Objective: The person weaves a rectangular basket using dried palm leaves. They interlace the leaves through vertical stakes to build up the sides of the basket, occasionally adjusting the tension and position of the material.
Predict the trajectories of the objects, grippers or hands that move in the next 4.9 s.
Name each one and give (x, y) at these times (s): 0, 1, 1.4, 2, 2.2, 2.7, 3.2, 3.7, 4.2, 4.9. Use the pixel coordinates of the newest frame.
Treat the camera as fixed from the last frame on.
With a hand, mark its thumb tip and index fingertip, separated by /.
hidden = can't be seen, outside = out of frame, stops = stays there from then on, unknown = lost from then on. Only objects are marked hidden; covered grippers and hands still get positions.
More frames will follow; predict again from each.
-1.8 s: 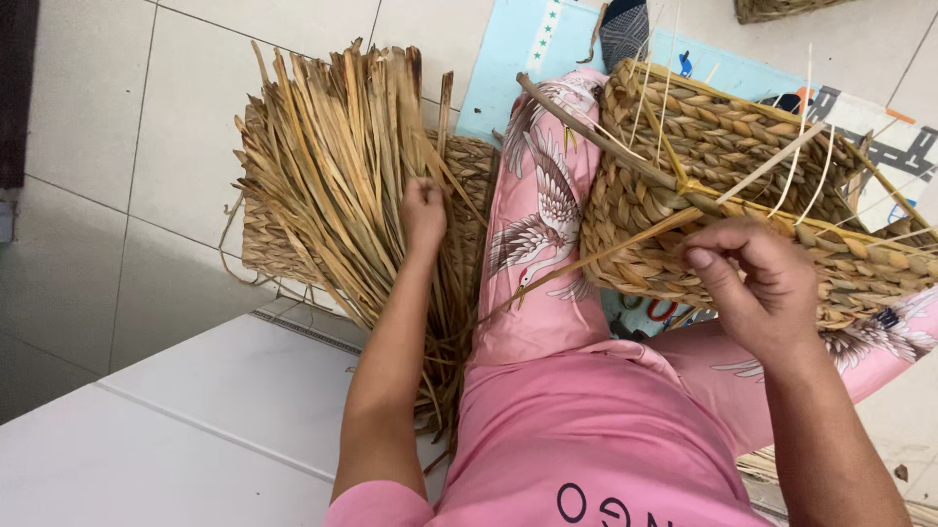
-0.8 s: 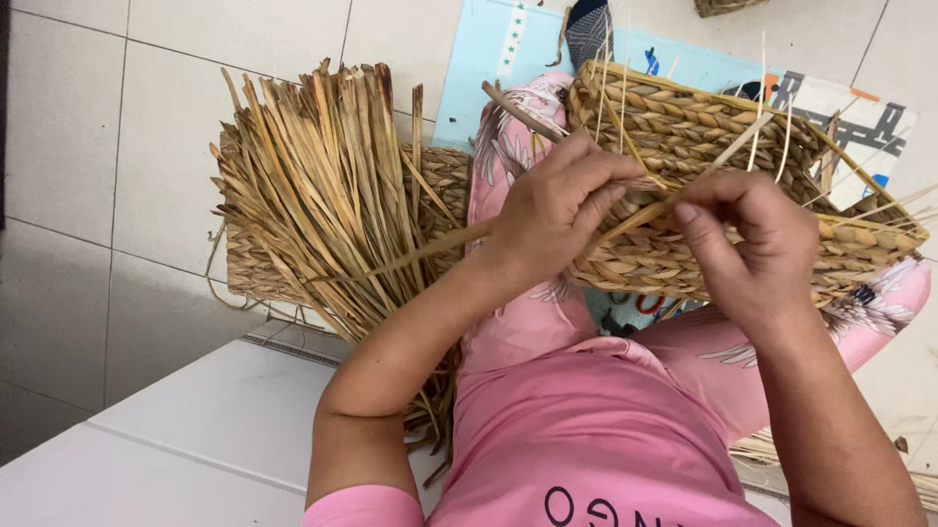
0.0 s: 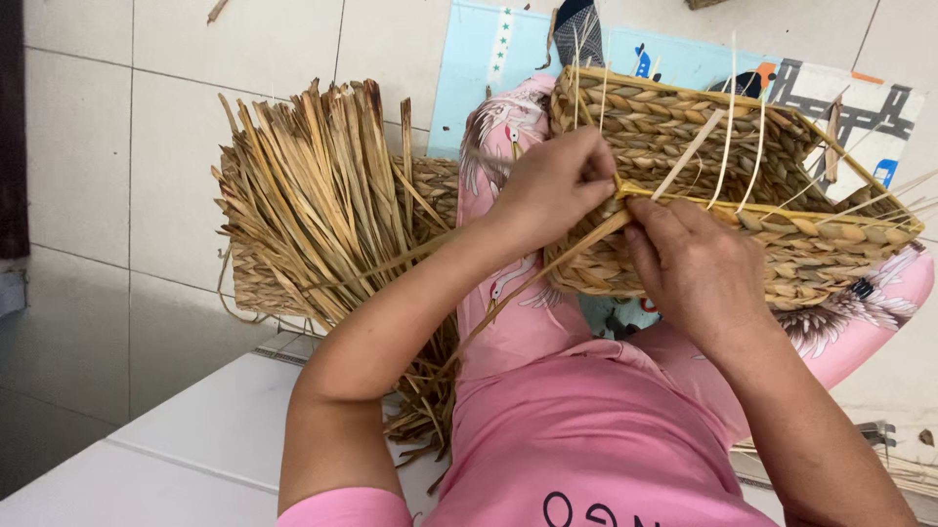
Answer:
woven rectangular basket: (718, 193) (718, 190) (718, 185) (710, 187) (715, 187) (719, 195) (660, 242) (674, 223) (655, 214) (639, 207)
long dried palm leaf strip: (437, 244) (441, 201) (439, 173) (437, 221) (438, 227) (439, 230) (614, 278) (576, 294) (562, 283) (528, 294)
left hand: (606, 186)/(598, 174) (589, 201)/(586, 174) (582, 196)/(580, 182) (578, 182)/(572, 165) (575, 177)/(564, 164) (577, 208)/(556, 212) (523, 90)/(506, 78) (601, 260)/(547, 201) (698, 392)/(716, 354) (702, 253)/(717, 213)
right hand: (632, 230)/(635, 206) (627, 214)/(641, 215) (620, 213)/(624, 193) (608, 196)/(614, 179) (594, 191)/(618, 182) (605, 183)/(624, 177) (805, 267)/(798, 251) (783, 274)/(790, 270) (768, 262)/(777, 245) (767, 248)/(777, 240)

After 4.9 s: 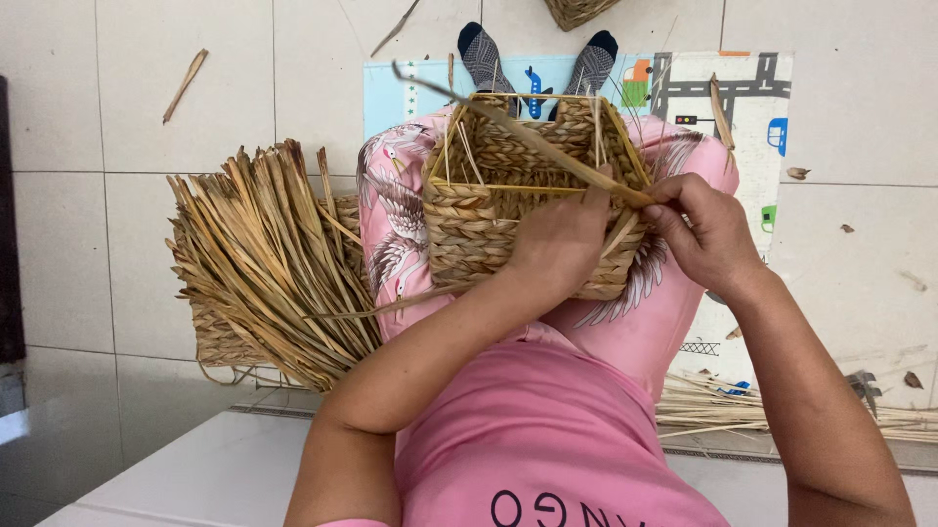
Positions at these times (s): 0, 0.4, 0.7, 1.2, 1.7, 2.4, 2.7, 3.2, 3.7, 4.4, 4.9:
long dried palm leaf strip: (454, 288) (442, 292) (442, 293) (443, 293) (563, 299) (477, 302) (474, 299) (466, 221) (460, 229) (565, 277) (566, 280)
left hand: (595, 222)/(602, 185) (621, 203)/(611, 192) (615, 214)/(597, 207) (636, 194)/(621, 194) (605, 224)/(601, 195) (605, 254)/(601, 242) (601, 253)/(602, 233) (569, 203)/(571, 192) (576, 228)/(578, 205) (608, 214)/(609, 207) (578, 207)/(582, 189)
right hand: (651, 207)/(657, 198) (652, 217)/(656, 207) (651, 218)/(657, 209) (655, 225)/(657, 213) (632, 227)/(621, 208) (635, 184)/(630, 184) (629, 185)/(626, 185) (650, 169)/(657, 165) (611, 206)/(620, 195) (628, 234)/(630, 220) (616, 224)/(602, 203)

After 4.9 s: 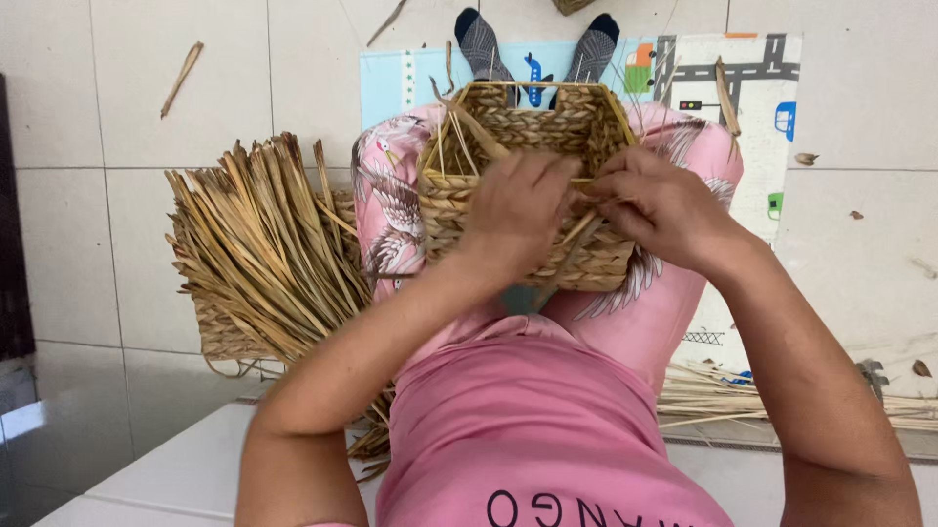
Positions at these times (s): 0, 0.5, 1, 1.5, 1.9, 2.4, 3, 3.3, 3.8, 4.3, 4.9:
long dried palm leaf strip: (557, 271) (424, 275) (572, 227) (560, 253) (559, 256) (555, 264) (419, 250) (418, 254) (570, 226) (573, 224) (518, 258)
left hand: (568, 196)/(572, 178) (614, 225)/(596, 218) (529, 265)/(543, 244) (420, 264)/(424, 253) (499, 248)/(487, 233) (585, 236)/(565, 238) (535, 210)/(537, 199) (532, 207)/(540, 181) (557, 248)/(562, 221) (582, 199)/(592, 186) (577, 117)/(578, 97)
right hand: (608, 214)/(593, 193) (607, 216)/(608, 196) (607, 198)/(602, 189) (605, 179)/(599, 169) (607, 180)/(599, 172) (605, 181)/(598, 177) (633, 160)/(640, 149) (573, 212)/(580, 197) (591, 195)/(594, 191) (594, 213)/(611, 194) (590, 222)/(593, 214)

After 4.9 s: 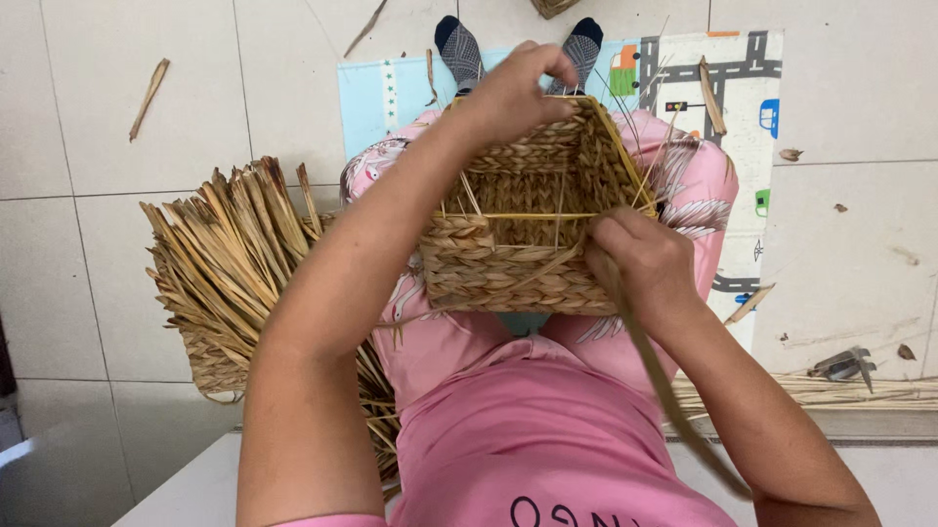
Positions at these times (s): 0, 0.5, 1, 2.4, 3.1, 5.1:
long dried palm leaf strip: (520, 283) (529, 276) (493, 286) (493, 286) (493, 286) (766, 288)
left hand: (573, 129)/(572, 106) (572, 220)/(574, 224) (566, 201)/(567, 206) (483, 147)/(481, 136) (572, 214)/(572, 212) (591, 208)/(584, 206)
right hand: (592, 241)/(595, 234) (591, 236)/(604, 217) (614, 242)/(629, 235) (603, 223)/(639, 192) (599, 224)/(641, 194) (866, 276)/(847, 282)

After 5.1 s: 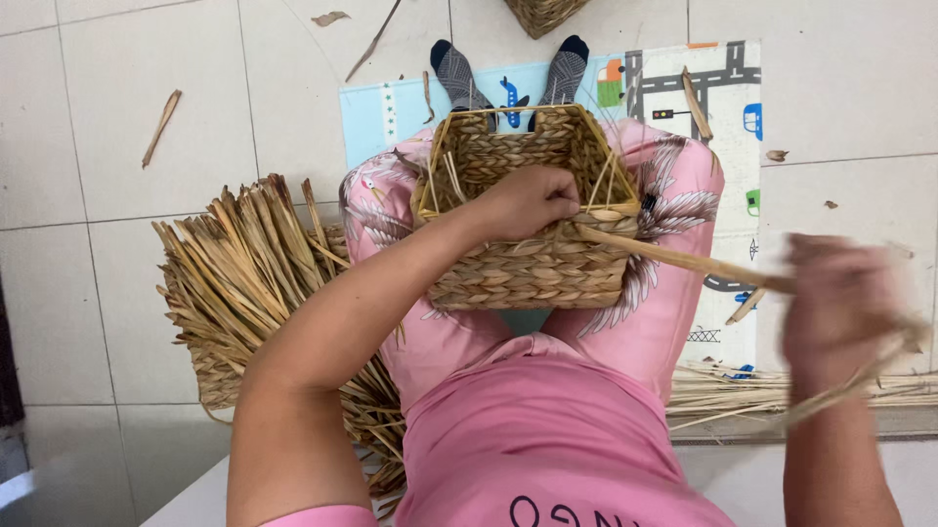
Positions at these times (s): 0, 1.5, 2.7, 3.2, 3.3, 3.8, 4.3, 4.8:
woven rectangular basket: (528, 209) (555, 219) (569, 218) stops
long dried palm leaf strip: (747, 275) (628, 212) (645, 174) (623, 227) stops
left hand: (576, 209)/(569, 207) (502, 251)/(509, 242) (545, 262)/(545, 238) (539, 263)/(542, 234) (536, 257)/(540, 236) (523, 264)/(527, 247) (514, 254)/(526, 227) (520, 232)/(532, 233)
right hand: (841, 258)/(825, 266) (542, 274)/(540, 262) (576, 231)/(568, 212) (558, 275)/(556, 257) (552, 265)/(557, 247) (551, 258)/(554, 247) (535, 288)/(538, 248) (543, 284)/(544, 234)

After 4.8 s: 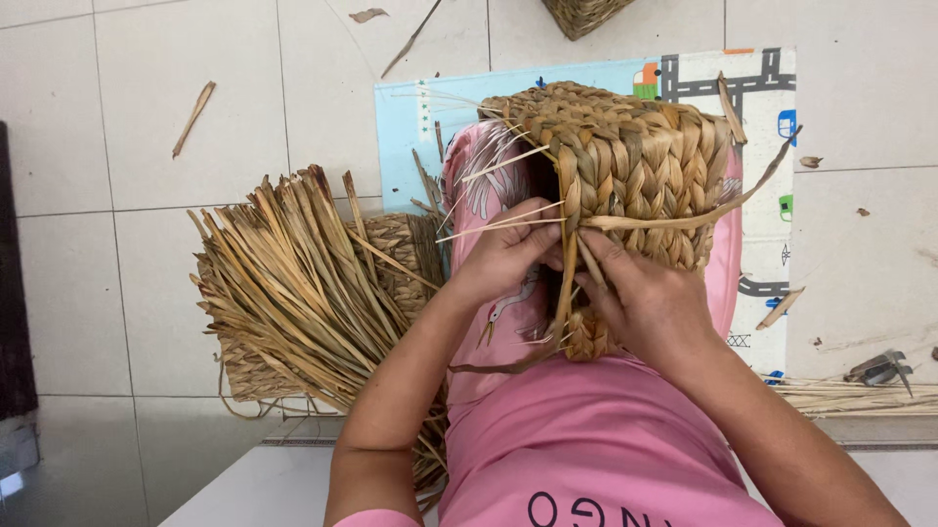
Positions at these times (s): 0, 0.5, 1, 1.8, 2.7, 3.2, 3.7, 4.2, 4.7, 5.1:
long dried palm leaf strip: (703, 218) (703, 218) (703, 218) (703, 218) (703, 218) (703, 218) (703, 218) (606, 229) (592, 280) (574, 254)
left hand: (557, 226)/(568, 227) (557, 220)/(572, 218) (559, 219)/(570, 212) (558, 225)/(570, 220) (554, 214)/(565, 211) (546, 228)/(567, 214) (499, 207)/(506, 199) (530, 230)/(550, 258) (537, 213)/(562, 222) (550, 243)/(596, 253)
right hand: (582, 276)/(586, 226) (580, 233)/(593, 228) (584, 240)/(585, 224) (587, 237)/(595, 229) (584, 248)/(592, 231) (587, 246)/(594, 231) (596, 275)/(605, 247) (614, 232)/(631, 226) (603, 332)/(600, 268) (589, 317)/(570, 263)

